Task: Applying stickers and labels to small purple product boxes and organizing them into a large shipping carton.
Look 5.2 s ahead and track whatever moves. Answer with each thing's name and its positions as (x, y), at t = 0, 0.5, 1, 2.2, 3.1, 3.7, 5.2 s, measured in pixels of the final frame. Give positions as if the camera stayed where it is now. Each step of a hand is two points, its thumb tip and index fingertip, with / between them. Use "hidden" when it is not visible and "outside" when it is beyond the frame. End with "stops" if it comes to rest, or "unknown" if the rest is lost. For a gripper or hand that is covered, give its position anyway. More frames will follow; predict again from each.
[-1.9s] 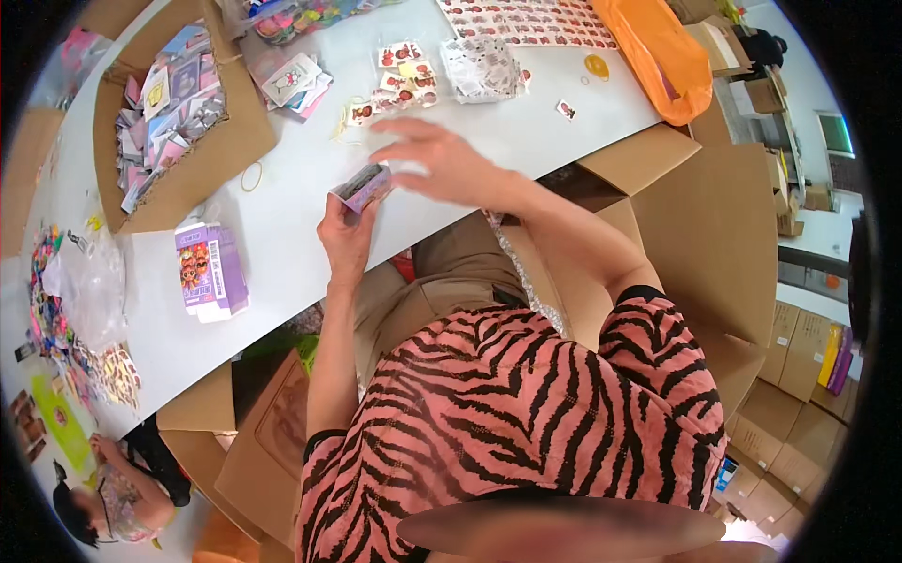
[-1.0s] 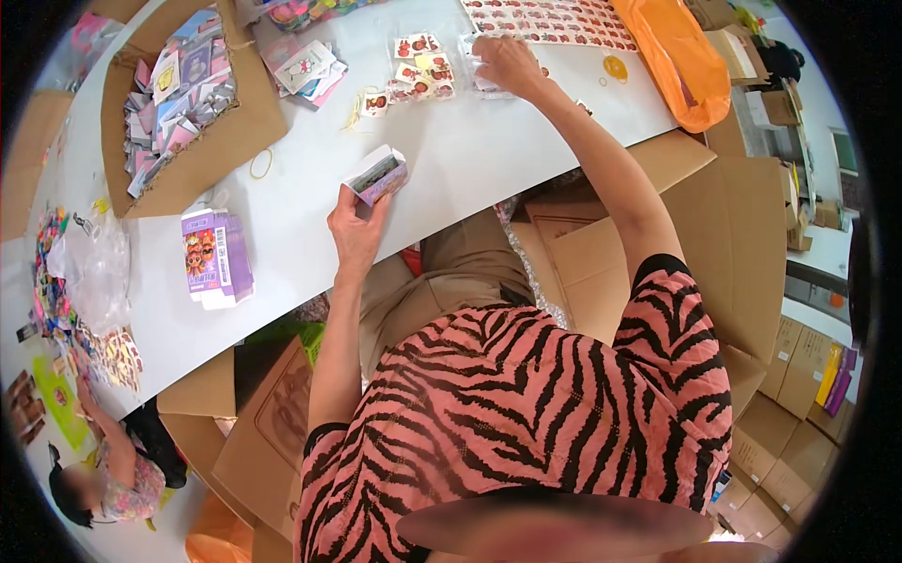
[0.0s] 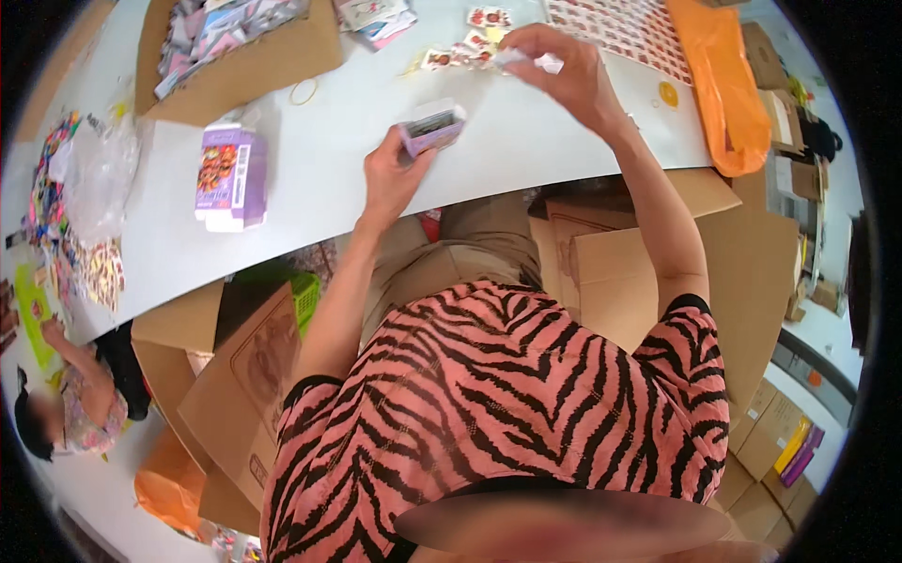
small white label: (507, 58) (454, 111) hidden hidden hidden hidden hidden
yellow plastic toy: hidden hidden hidden hidden outside (445, 104) hidden
right hand: (513, 69)/(507, 46) (457, 124)/(444, 108) outside outside outside (456, 104)/(442, 94) (470, 150)/(476, 120)

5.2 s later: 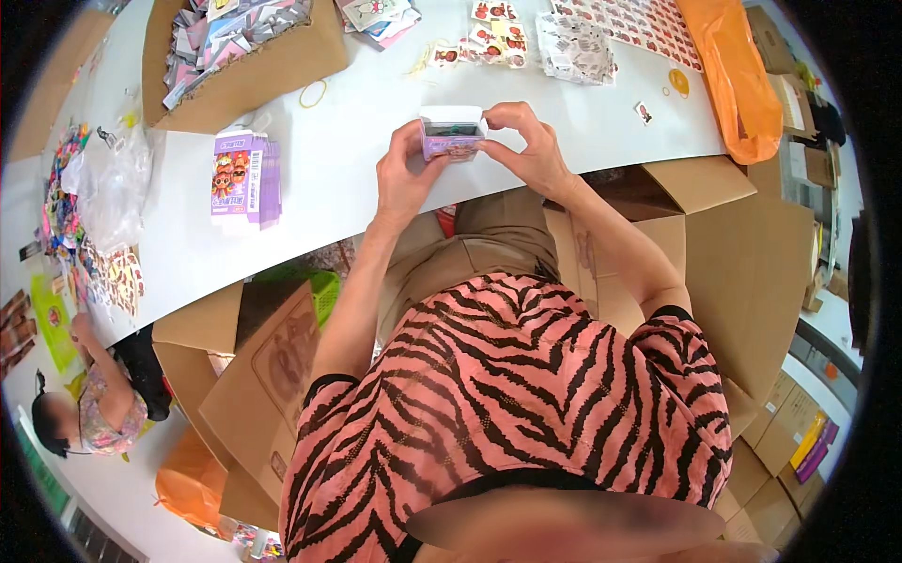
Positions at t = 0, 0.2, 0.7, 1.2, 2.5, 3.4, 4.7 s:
small purple product box: (451, 137) (451, 146) (469, 224) (477, 258) (485, 267) (479, 267) (480, 274)
left hand: (444, 161)/(420, 120) (450, 175)/(401, 123) (453, 226)/(437, 189) (455, 269)/(451, 246) (467, 243)/(464, 236) (457, 252)/(457, 238) (452, 248)/(455, 242)
right hand: (477, 148)/(483, 120) (476, 149)/(478, 117) (490, 203)/(479, 189) (499, 251)/(484, 218) (497, 235)/(490, 235) (500, 248)/(488, 235) (487, 250)/(478, 245)

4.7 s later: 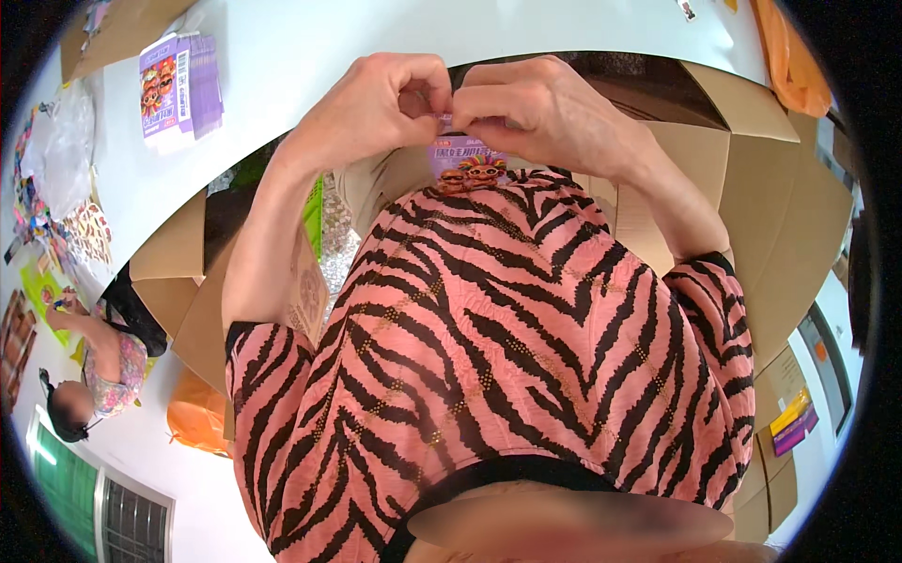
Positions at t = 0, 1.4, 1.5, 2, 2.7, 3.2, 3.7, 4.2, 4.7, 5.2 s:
small purple product box: (467, 159) (471, 141) (475, 144) (451, 111) outside outside stops
small purple product box: (165, 90) (165, 90) (165, 90) (165, 90) (165, 90) (165, 72) (163, 60) (298, 50) (362, 51) (378, 36)
left hand: (431, 125)/(436, 118) (450, 145)/(441, 126) (449, 148)/(444, 126) (437, 123)/(420, 90) (199, 79)/(133, 91) (212, 71)/(137, 75) (179, 59)/(158, 38) (243, 57)/outside (338, 45)/outside (432, 37)/outside
right hand: (478, 128)/(466, 120) (500, 151)/(477, 124) (503, 153)/(477, 126) (478, 126)/(468, 65) outside outside outside (408, 7)/outside (411, 24)/outside (426, 20)/outside

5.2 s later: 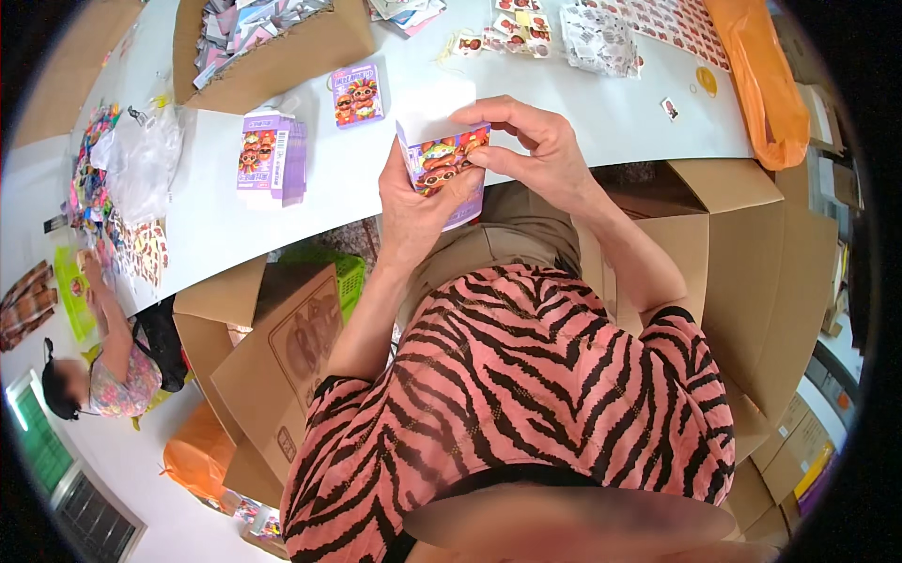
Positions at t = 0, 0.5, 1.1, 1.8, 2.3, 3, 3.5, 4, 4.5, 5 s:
small purple product box: (445, 166) (471, 168) (490, 227) (487, 219) (488, 215) (487, 221) (494, 226) (498, 187) (461, 140) (453, 109)
left hand: (476, 168)/(443, 125) (477, 179)/(423, 121) (487, 231)/(457, 186) (506, 240)/(504, 205) (509, 232)/(503, 195) (508, 237)/(502, 206) (514, 241)/(508, 209) (470, 186)/(463, 154) (453, 161)/(452, 133) (452, 127)/(440, 125)
right hand: (473, 156)/(456, 119) (495, 155)/(479, 126) (507, 213)/(502, 203) (507, 215)/(478, 163) (512, 197)/(484, 187) (509, 198)/(500, 193) (512, 217)/(480, 201) (505, 149)/(487, 138) (486, 112)/(478, 109) outside

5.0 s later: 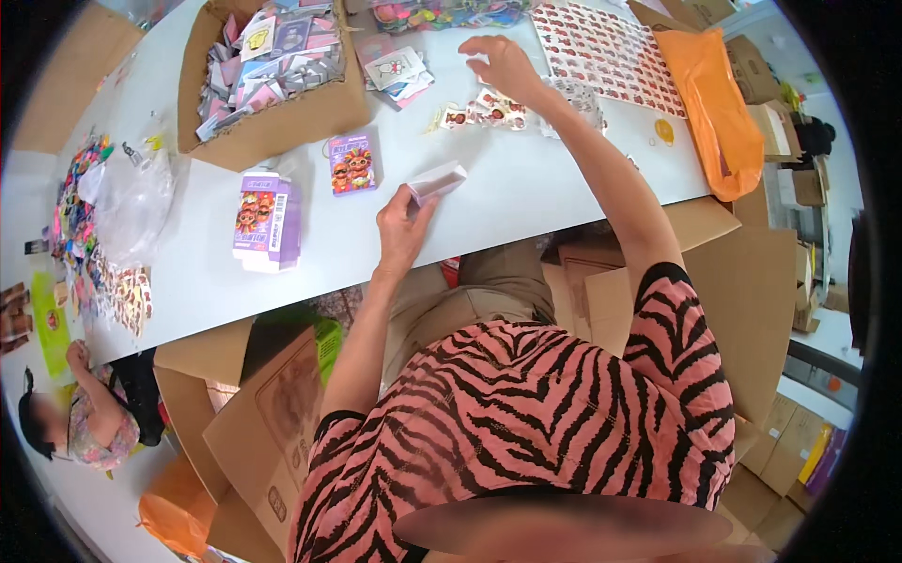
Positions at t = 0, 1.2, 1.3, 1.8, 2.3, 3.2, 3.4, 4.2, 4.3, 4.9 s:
small purple product box: (437, 183) (449, 191) (449, 192) (441, 183) (429, 188) (403, 211) (428, 180) stops
white cartoon card packet: (393, 68) (400, 71) (406, 76) (434, 168) hidden hidden hidden hidden hidden hidden
left hand: (433, 199)/(422, 196) (442, 203)/(429, 205) (443, 200)/(430, 201) (438, 198)/(427, 192) (434, 197)/(422, 192) (421, 200)/(415, 192) (427, 198)/(420, 179) stops
right hand: (470, 65)/(462, 52) (426, 75)/(404, 49) (426, 73)/(410, 50) (457, 135)/(449, 128) (450, 178)/(434, 173) (435, 195)/(419, 192) (459, 174)/(451, 167) (536, 105)/(531, 89) (561, 101)/(558, 85) (564, 105)/(564, 105)

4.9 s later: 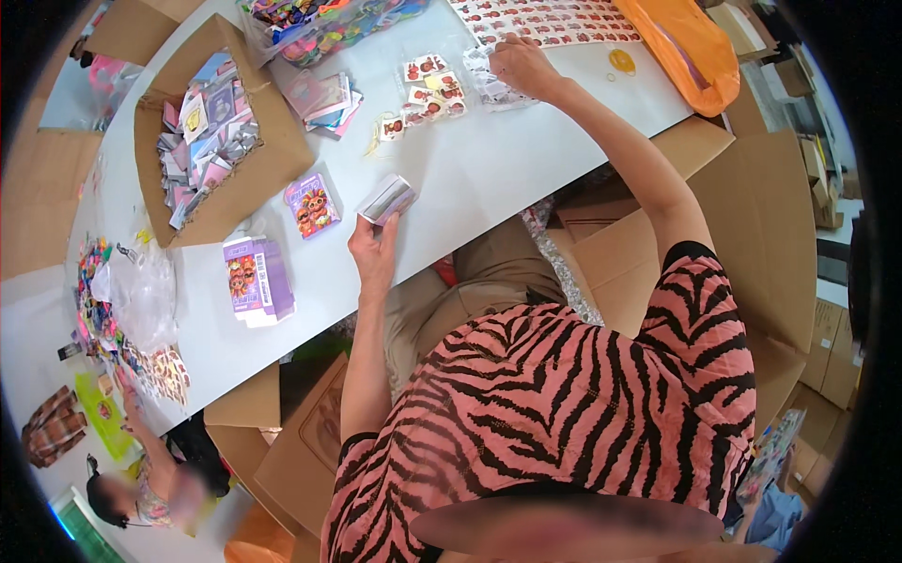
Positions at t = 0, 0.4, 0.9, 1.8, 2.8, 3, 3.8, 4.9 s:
small white label: hidden (490, 50) (425, 89) hidden hidden hidden hidden hidden
red cartoon sticker: hidden hidden hidden hidden hidden (419, 65) (378, 138) hidden
red cartoon sticker: hidden hidden hidden hidden hidden hidden (375, 167) (330, 183)
left hand: (390, 215)/(378, 199) (392, 216)/(379, 198) (394, 212)/(384, 203) (401, 210)/(389, 204) (403, 213)/(391, 203) (402, 213)/(390, 204) (392, 209)/(357, 182) (324, 186)/(327, 179)
right hand: (502, 71)/(502, 71) (496, 49)/(496, 48) (441, 90)/(443, 91) (403, 161)/(404, 153) (427, 63)/(427, 59) (423, 50)/(425, 46) (391, 126)/(394, 126) (392, 170)/(378, 153)

